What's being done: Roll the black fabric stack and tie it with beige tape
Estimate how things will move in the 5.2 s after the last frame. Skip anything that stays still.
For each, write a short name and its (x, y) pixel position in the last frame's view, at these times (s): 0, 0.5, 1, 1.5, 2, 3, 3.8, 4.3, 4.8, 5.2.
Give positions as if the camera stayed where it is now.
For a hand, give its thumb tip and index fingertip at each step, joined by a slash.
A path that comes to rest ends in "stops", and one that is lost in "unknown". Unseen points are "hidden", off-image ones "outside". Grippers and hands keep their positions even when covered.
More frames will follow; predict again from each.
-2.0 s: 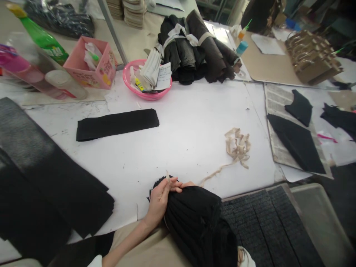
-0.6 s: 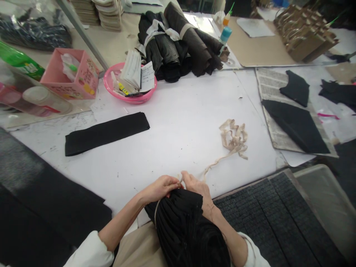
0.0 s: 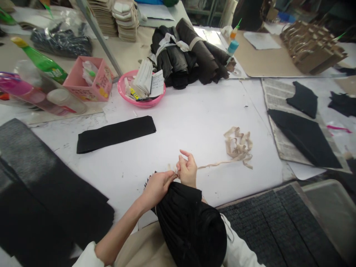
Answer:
black fabric roll: (188, 219) (170, 180) (174, 175) (175, 176) (176, 175) (177, 174) (179, 171) stops
long beige tape: (235, 148) (233, 147) (232, 145) (221, 144) (221, 145) (221, 144) stops
left hand: (175, 176)/(171, 185) (172, 171)/(173, 176) (181, 173)/(182, 174) (180, 169)/(183, 171) (181, 169)/(183, 171) (183, 171)/(183, 174) (182, 170)/(183, 172) (180, 167)/(183, 169) (182, 166)/(179, 170) (182, 166)/(176, 170)
right hand: (181, 156)/(180, 152) (176, 156)/(174, 154) (169, 159)/(165, 159) (190, 149)/(189, 154) (182, 171)/(176, 168) (180, 161)/(183, 166) (182, 161)/(187, 165) (185, 161)/(188, 165) (184, 173)/(186, 177) (181, 181)/(181, 181)

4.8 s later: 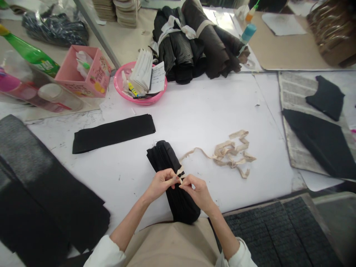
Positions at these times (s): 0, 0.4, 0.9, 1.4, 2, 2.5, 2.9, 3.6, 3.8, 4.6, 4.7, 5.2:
left hand: (180, 178)/(176, 181) (180, 178)/(174, 181) (181, 178)/(174, 181) (182, 178)/(174, 181) (182, 178)/(185, 179) (181, 174)/(183, 174) (180, 174)/(182, 174) (180, 173)/(182, 173) (181, 173)/(182, 173) (179, 179)/(178, 184) (177, 180)/(176, 186) (178, 170)/(182, 175)
right hand: (182, 186)/(184, 190) (178, 194)/(178, 194) (185, 190)/(181, 179) (188, 184)/(186, 176) (186, 175)/(183, 172) (185, 171)/(183, 173) (186, 172)/(184, 173) (188, 171)/(184, 170) (187, 169)/(185, 172) (190, 168)/(189, 172) (190, 168)/(190, 172) (192, 166)/(187, 169)

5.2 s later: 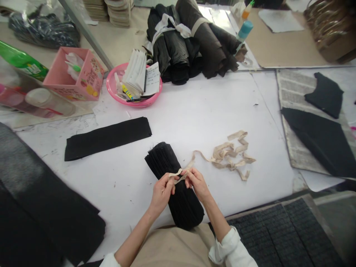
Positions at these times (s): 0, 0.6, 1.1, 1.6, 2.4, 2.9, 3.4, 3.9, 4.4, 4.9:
long beige tape: (226, 153) (226, 153) (227, 153) (227, 153) (231, 156) (229, 145) (228, 149) (227, 153) stops
left hand: (173, 177)/(178, 181) (178, 177)/(178, 188) (181, 184)/(179, 185) (180, 183)/(178, 186) (177, 183)/(177, 187) unknown
right hand: (188, 171)/(183, 174) (186, 167)/(186, 174) (182, 183)/(180, 187) (183, 181)/(179, 182) (183, 182)/(180, 184) (166, 164)/(162, 155) unknown

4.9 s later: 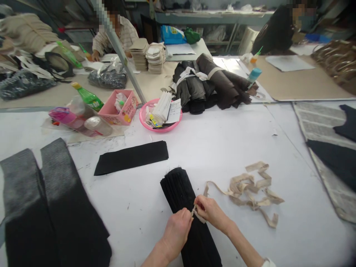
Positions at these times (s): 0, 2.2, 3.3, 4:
long beige tape: (246, 188) (252, 180) stops
small black snips: hidden (150, 122) (211, 249) (203, 227)
right hand: (199, 207)/(196, 207) (148, 126)/(153, 128) (208, 251)/(208, 257) (204, 220)/(202, 233)

